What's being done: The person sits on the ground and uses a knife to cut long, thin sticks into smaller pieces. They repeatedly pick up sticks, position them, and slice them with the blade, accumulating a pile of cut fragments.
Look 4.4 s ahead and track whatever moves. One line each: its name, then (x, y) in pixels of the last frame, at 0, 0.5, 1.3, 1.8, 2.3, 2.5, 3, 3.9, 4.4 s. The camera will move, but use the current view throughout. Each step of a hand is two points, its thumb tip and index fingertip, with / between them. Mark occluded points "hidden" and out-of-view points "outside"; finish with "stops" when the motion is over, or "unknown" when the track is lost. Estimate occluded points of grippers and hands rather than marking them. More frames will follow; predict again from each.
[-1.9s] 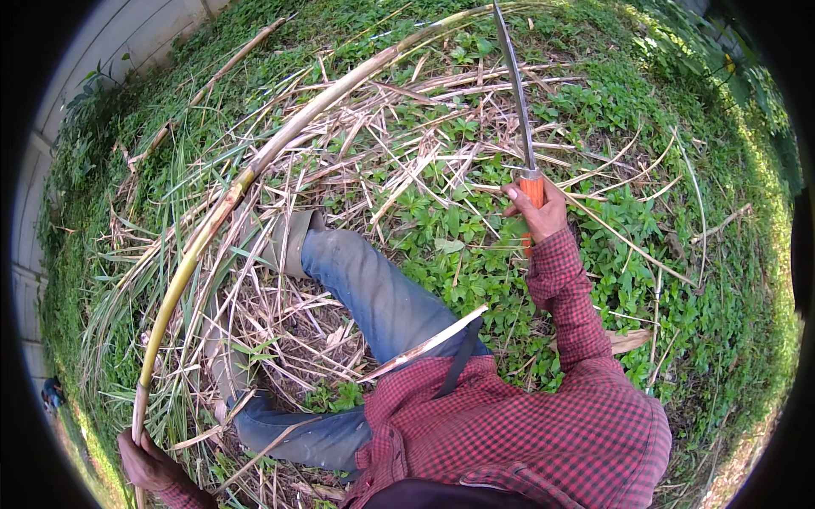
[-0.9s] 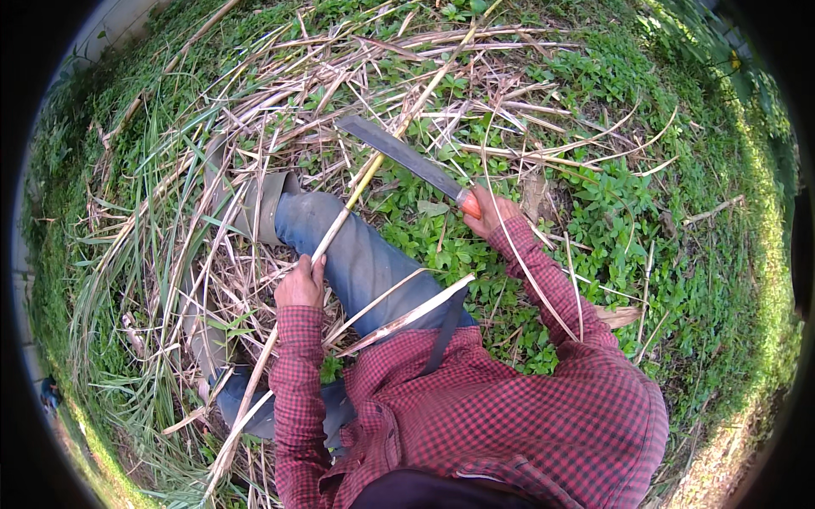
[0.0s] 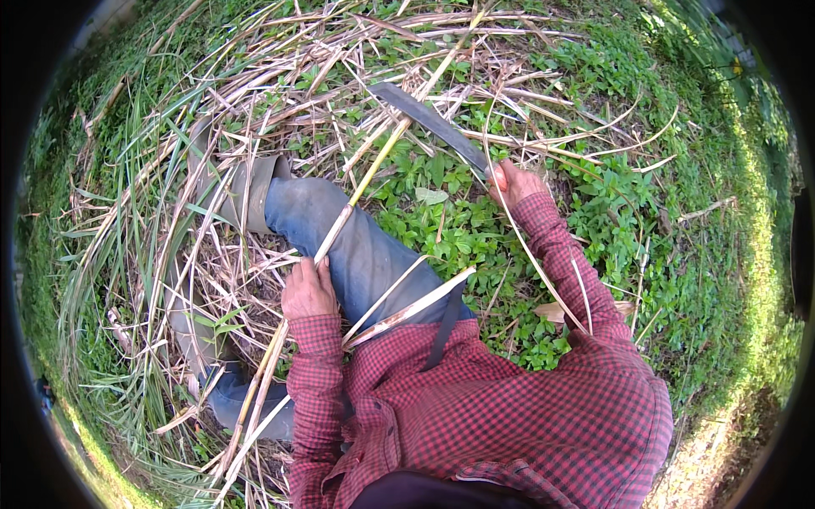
machete with orange handle: (444, 132) (472, 104) (459, 108) (446, 115) (443, 116) (480, 85) (451, 104) (499, 123) (429, 107)
long yellow-green cane stalk: (349, 207) (355, 209) (352, 215) (340, 207) (337, 207) (345, 203) (342, 201) (328, 248) (288, 251)
left hand: (324, 262)/(312, 268) (331, 265)/(321, 265) (308, 279)/(320, 296) (308, 280)/(299, 288) (310, 278)/(302, 281) (314, 274)/(306, 277) (312, 275)/(304, 279) (325, 249)/(328, 256) (281, 294)/(272, 297)
right hand: (492, 190)/(504, 170) (507, 167)/(519, 151) (510, 154)/(519, 139) (505, 163)/(511, 141) (506, 152)/(512, 135) (515, 135)/(525, 120) (509, 138)/(517, 120) (450, 136)/(461, 119) (473, 162)/(484, 147)

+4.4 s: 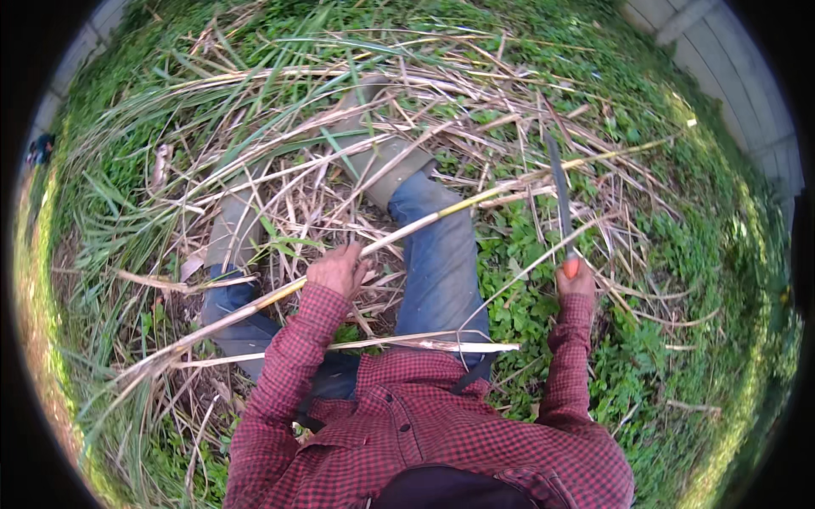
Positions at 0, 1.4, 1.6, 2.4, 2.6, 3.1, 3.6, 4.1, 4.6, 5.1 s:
machete with orange handle: (563, 210) (564, 220) (529, 238) (581, 217) (581, 221) (553, 276) (546, 266) stops
long yellow-green cane stalk: (401, 233) (446, 254) (436, 242) (442, 252) (435, 253) (400, 273) (382, 280) (380, 286) (356, 277) (366, 270)
left hand: (368, 259)/(356, 255) (378, 288)/(368, 294) (365, 283)/(351, 280) (376, 290)/(363, 288) (367, 290)/(357, 281) (355, 304)/(348, 287) (363, 294)/(353, 287) (313, 293)/(286, 257) (315, 312)/(298, 284) (301, 305)/(298, 295)
right hand: (561, 271)/(574, 265) (571, 282)/(583, 273) (561, 297)/(575, 285) (591, 271)/(604, 264) (570, 276)/(582, 273) (548, 317)/(565, 313) (402, 277)/(394, 259) (403, 279)/(393, 271) (392, 267)/(386, 261) (419, 269)/(414, 262)

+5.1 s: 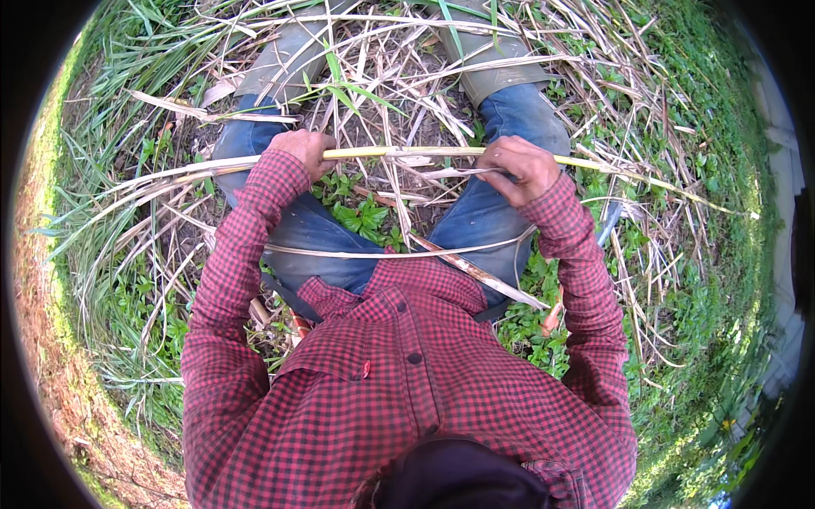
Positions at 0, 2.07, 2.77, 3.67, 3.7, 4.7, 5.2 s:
machete with orange handle: (605, 233) (486, 149) (636, 203) (679, 207) (689, 219) (627, 222) (596, 238)
long yellow-green cane stalk: (427, 151) (523, 121) (538, 134) (536, 157) (541, 162) (559, 185) (547, 183)
left hand: (331, 164)/(331, 151) (399, 133)/(388, 102) (353, 132)/(351, 101) (267, 194)/(249, 190) (275, 190)/(257, 185) (503, 180)/(498, 169) (492, 176)/(489, 168)
right hand: (491, 178)/(490, 169) (507, 246)/(541, 232) (615, 252)/(628, 262) (639, 196)/(643, 197) (646, 200)/(652, 202) (609, 281)/(623, 279) (605, 298)/(618, 294)

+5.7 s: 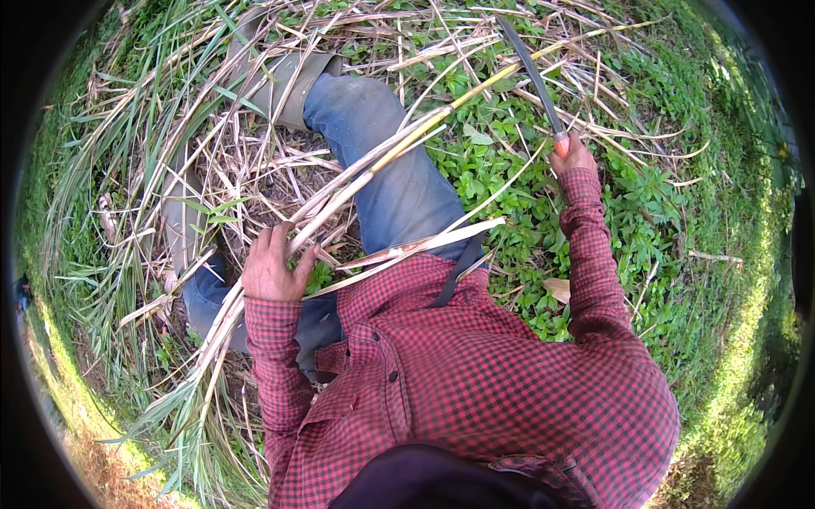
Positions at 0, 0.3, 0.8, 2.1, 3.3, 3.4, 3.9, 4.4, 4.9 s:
machete with orange handle: (540, 89) (550, 86) (511, 97) (489, 74) (522, 68) (501, 94) (568, 72) (457, 133) (521, 91)
long yellow-green cane stalk: (388, 155) (390, 160) (354, 128) (364, 110) (398, 110) (398, 124) (401, 126) (411, 134) (418, 137)
left hand: (314, 248)/(290, 227) (304, 264)/(278, 252) (314, 160)/(281, 137) (285, 207)/(252, 195) (288, 223)/(262, 215) (294, 231)/(270, 221) (280, 252)/(262, 239) (291, 262)/(286, 256) (300, 248)/(284, 231)
right hand: (553, 153)/(567, 140) (550, 144)/(566, 130) (549, 165)/(555, 142) (566, 130)/(568, 99) (568, 130)/(579, 116) (556, 139)/(566, 124) (571, 128)/(584, 119) (511, 179)/(520, 162) (554, 154)/(565, 141)

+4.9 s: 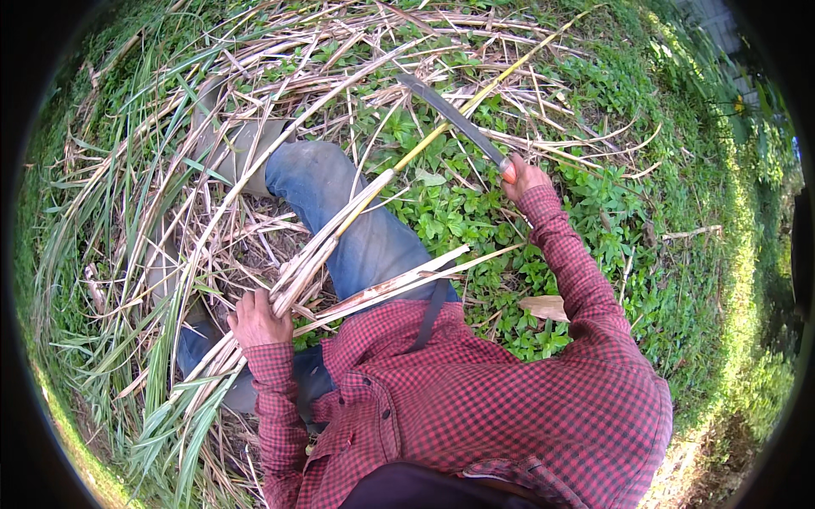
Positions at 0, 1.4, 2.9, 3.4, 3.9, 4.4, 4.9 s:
machete with orange handle: (465, 126) (478, 170) (412, 62) (274, 10) hidden (497, 88) (464, 145)
long yellow-green cane stalk: (373, 191) (302, 176) (247, 84) (202, 24) (184, 15) (349, 27) (349, 27)
left hand: (280, 310)/(263, 296) (278, 288)/(276, 277) (120, 194)/(120, 193) (52, 160)/(69, 145) unknown
right hand: (506, 180)/(515, 164) (492, 231)/(508, 214) (459, 159)/(478, 129) (367, 90)/(402, 60) unknown

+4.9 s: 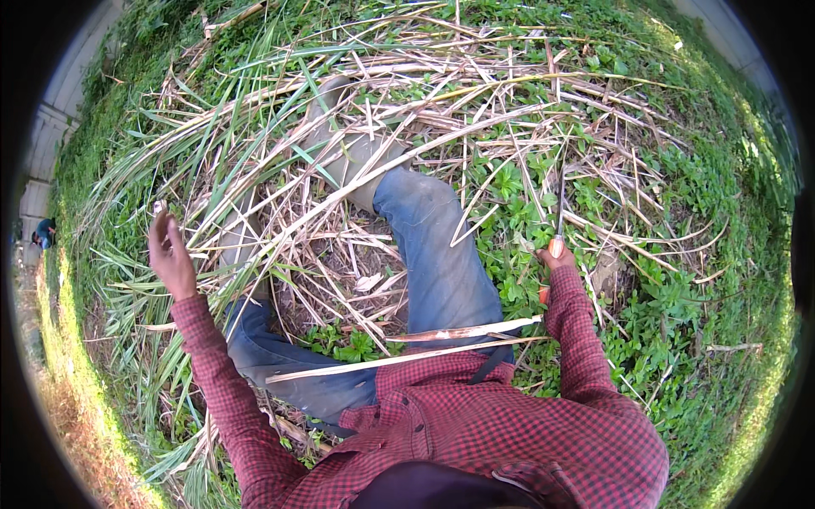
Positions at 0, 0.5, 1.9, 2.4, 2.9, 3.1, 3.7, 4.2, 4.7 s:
long yellow-green cane stalk: (490, 85) (508, 74) (544, 183) (545, 194) (540, 204) (540, 200) (562, 190) (507, 153) (523, 129)
left hand: (172, 225)/(165, 215) (389, 121)/(387, 112) (398, 227)/(385, 218) (392, 236)/(383, 222) (400, 199)/(406, 186) (416, 216)/(418, 202) (424, 169)/(439, 156) (367, 209)/(367, 192) (338, 151)/(342, 139)
right hand: (539, 252)/(548, 248) (538, 260)/(550, 254) (425, 215)/(427, 204) (420, 231)/(422, 221) (425, 251)/(425, 241) (437, 243)/(425, 232) (448, 243)/(429, 236) (409, 172)/(390, 174) (555, 233)/(560, 232)

